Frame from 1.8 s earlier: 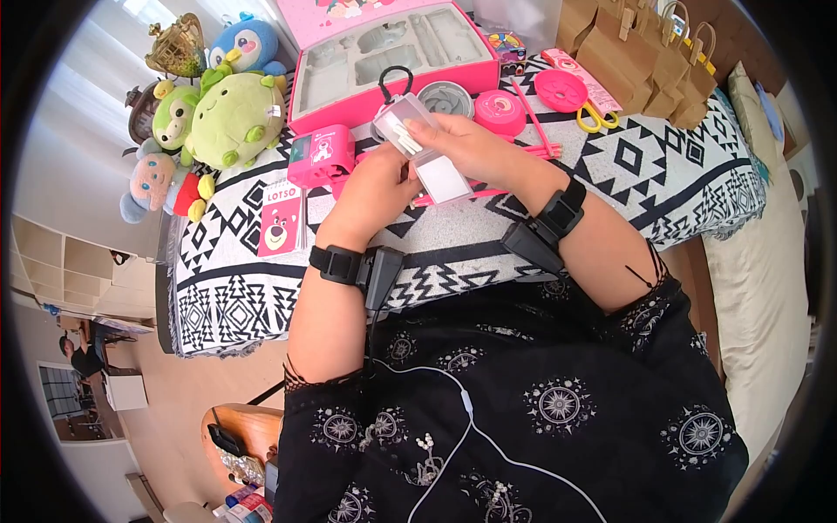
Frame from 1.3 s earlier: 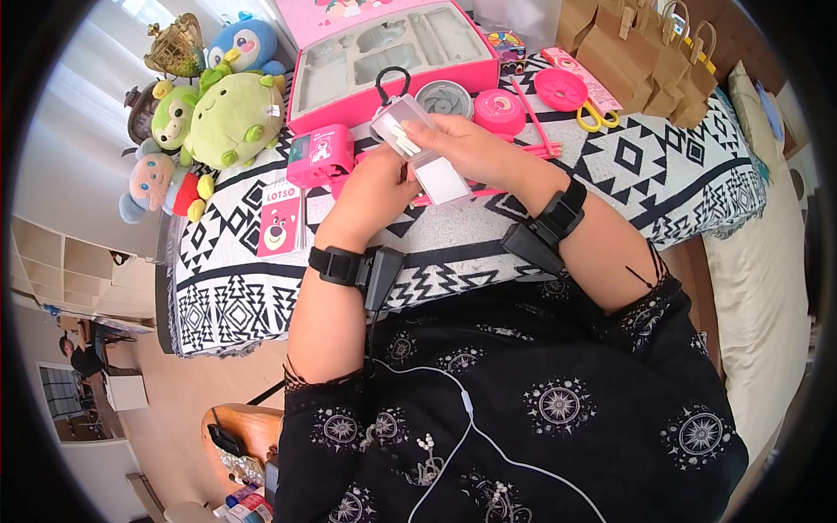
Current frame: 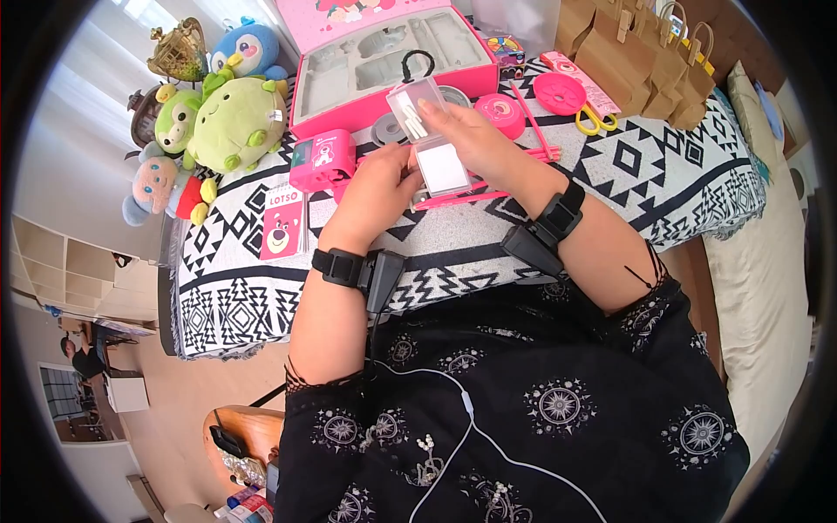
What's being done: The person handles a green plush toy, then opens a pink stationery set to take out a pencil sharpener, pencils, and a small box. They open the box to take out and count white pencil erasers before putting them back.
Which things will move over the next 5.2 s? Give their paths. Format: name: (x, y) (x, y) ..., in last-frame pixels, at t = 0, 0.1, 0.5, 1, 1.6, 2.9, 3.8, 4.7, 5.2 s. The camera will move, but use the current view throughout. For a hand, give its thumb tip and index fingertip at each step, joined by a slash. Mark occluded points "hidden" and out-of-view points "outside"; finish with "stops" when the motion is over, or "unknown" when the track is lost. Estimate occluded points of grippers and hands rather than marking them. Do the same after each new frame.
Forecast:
clear plastic hinged box: (430, 137) (430, 137) (430, 136) (430, 136) (427, 141) (427, 146) (426, 153) stops
left hand: (423, 178)/(421, 167) (424, 180)/(423, 167) (423, 178)/(421, 166) (392, 135)/(388, 134) (413, 143)/(408, 141) (410, 140)/(406, 138) (418, 152)/(404, 142) stops
right hand: (422, 103)/(405, 125) (423, 104)/(405, 126) (423, 103)/(405, 128) (421, 101)/(402, 125) (417, 111)/(400, 132) (412, 118)/(399, 138) (407, 132)/(392, 141) (403, 144)/(393, 149) (403, 144)/(398, 150)

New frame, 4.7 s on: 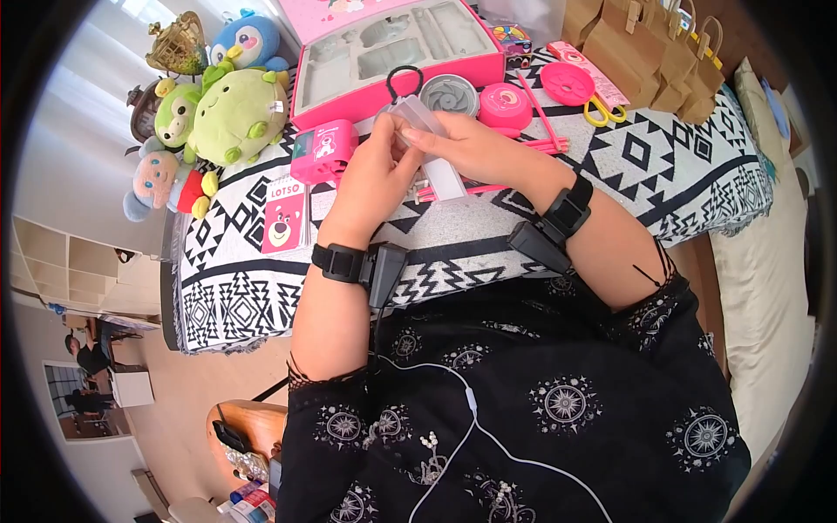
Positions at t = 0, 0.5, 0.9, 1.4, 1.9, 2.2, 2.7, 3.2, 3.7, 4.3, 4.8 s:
right hand: (406, 134)/(396, 139) (407, 134)/(401, 140) (407, 133)/(400, 140) (407, 133)/(401, 140) (407, 133)/(401, 140) (407, 133)/(402, 141) (407, 137)/(404, 143) (411, 148)/(406, 140) (405, 149)/(414, 150) stops

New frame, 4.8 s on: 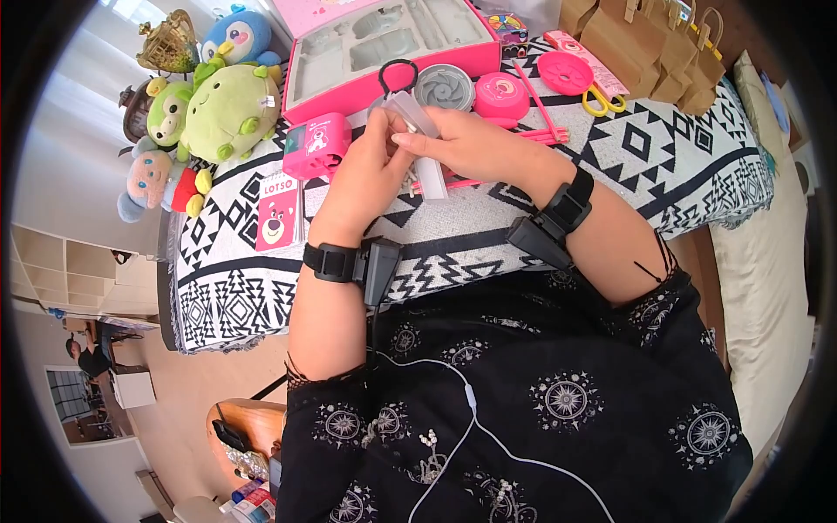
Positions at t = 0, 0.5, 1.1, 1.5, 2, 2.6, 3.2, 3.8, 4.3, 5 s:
right hand: (399, 141)/(408, 140) (403, 145)/(404, 134) (401, 144)/(406, 135) (397, 147)/(413, 143) (399, 151)/(425, 145) (398, 153)/(426, 142) (398, 154)/(423, 144) (398, 152)/(420, 142) (401, 127)/(399, 126) (403, 116)/(392, 120)

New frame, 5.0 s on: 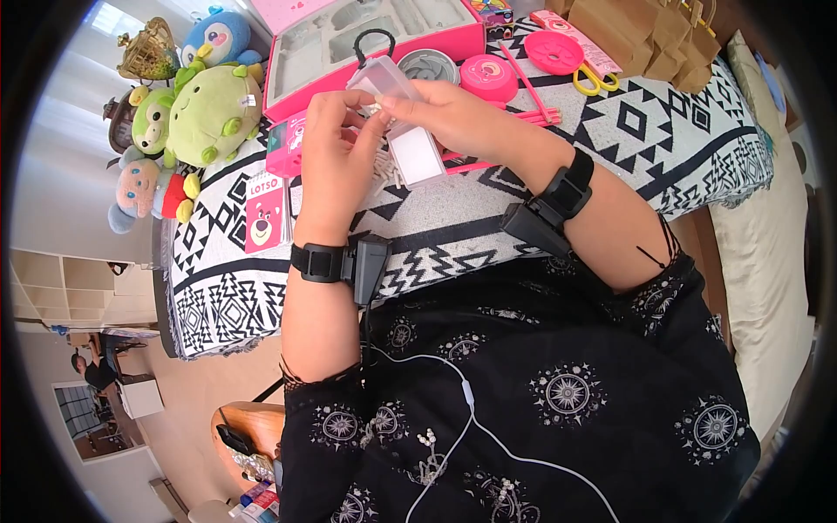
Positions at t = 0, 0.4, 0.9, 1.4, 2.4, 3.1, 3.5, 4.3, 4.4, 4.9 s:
clear plastic hinged box: (399, 120) (413, 99) (412, 99) (412, 102) (407, 130) (407, 115) (411, 104) stops
left hand: (385, 117)/(369, 99) (367, 106)/(352, 97) (402, 153)/(402, 131) (385, 129)/(382, 121) (380, 113)/(376, 102) (358, 102)/(349, 97) (401, 152)/(391, 136) (403, 154)/(392, 141) stops
right hand: (383, 105)/(374, 109) (401, 63)/(382, 91) (403, 63)/(385, 93) (400, 65)/(387, 95) (384, 99)/(374, 124) (388, 81)/(378, 111) (399, 67)/(384, 98) stops

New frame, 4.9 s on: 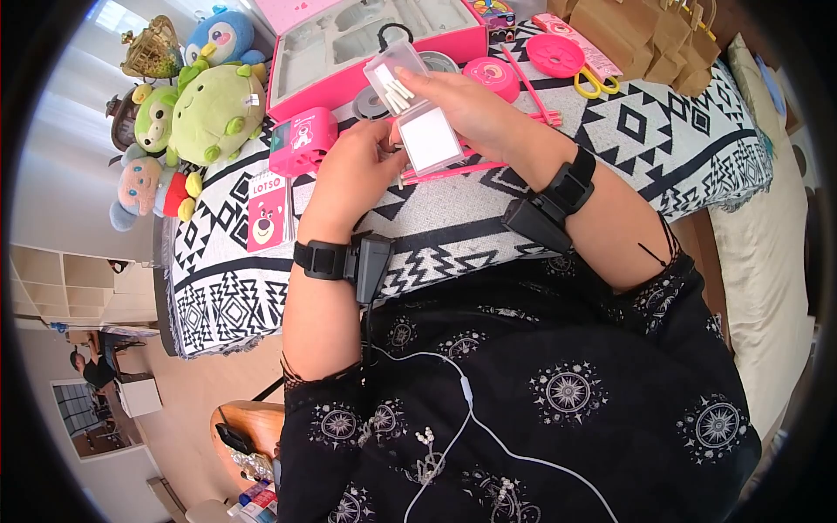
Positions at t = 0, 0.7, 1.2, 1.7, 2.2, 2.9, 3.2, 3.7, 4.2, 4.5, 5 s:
clear plastic hinged box: (412, 106) (412, 107) (410, 120) (411, 131) (408, 132) (408, 134) (408, 133) (409, 129) (408, 128) (408, 125) (407, 119)
left hand: (406, 155)/(394, 144) (393, 135)/(386, 129) (372, 105)/(366, 102) (379, 110)/(374, 104) (377, 114)/(368, 100) (379, 117)/(369, 100) (379, 114)/(368, 99) (380, 112)/(366, 102) (380, 111)/(367, 103) (369, 104)/(365, 104) (373, 110)/(364, 103)
right hand: (401, 70)/(388, 102) (402, 69)/(388, 99) (392, 86)/(382, 112) (385, 104)/(385, 128) (383, 108)/(380, 129) (384, 111)/(382, 130) (383, 109)/(381, 130) (385, 105)/(378, 123) (385, 104)/(380, 123) unknown

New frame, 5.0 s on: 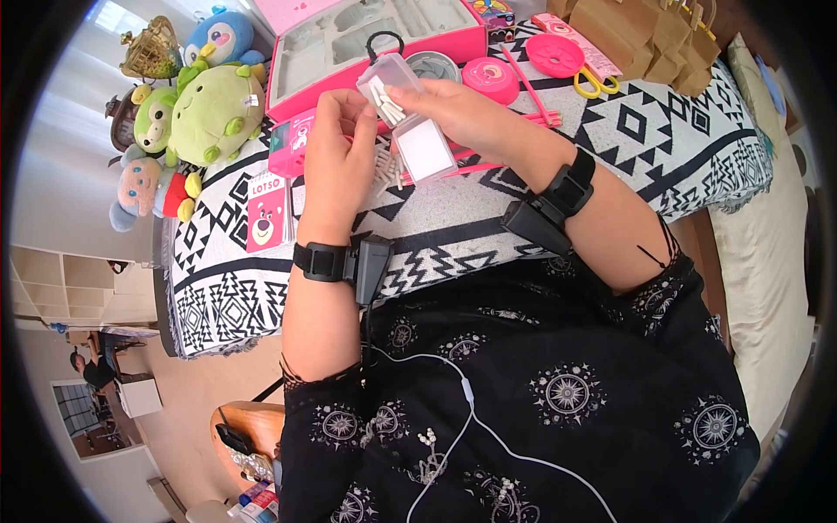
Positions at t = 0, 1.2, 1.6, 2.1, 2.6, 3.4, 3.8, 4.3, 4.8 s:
small white eraser stick: hidden hidden hidden (363, 103) (384, 114) (390, 123) hidden hidden hidden
left hand: (372, 110)/(364, 103) (400, 149)/(387, 144) (399, 154)/(390, 149) (366, 112)/(361, 110) (377, 111)/(366, 105) (385, 118)/(372, 110) (375, 109)/(363, 102) (371, 110)/(367, 103) (402, 151)/(390, 145)
right hand: (388, 90)/(379, 109) (391, 87)/(381, 109) (389, 88)/(381, 111) (390, 86)/(378, 105) (383, 106)/(382, 124) (384, 108)/(376, 122) (385, 98)/(378, 118) (392, 82)/(382, 103) (391, 85)/(381, 109)

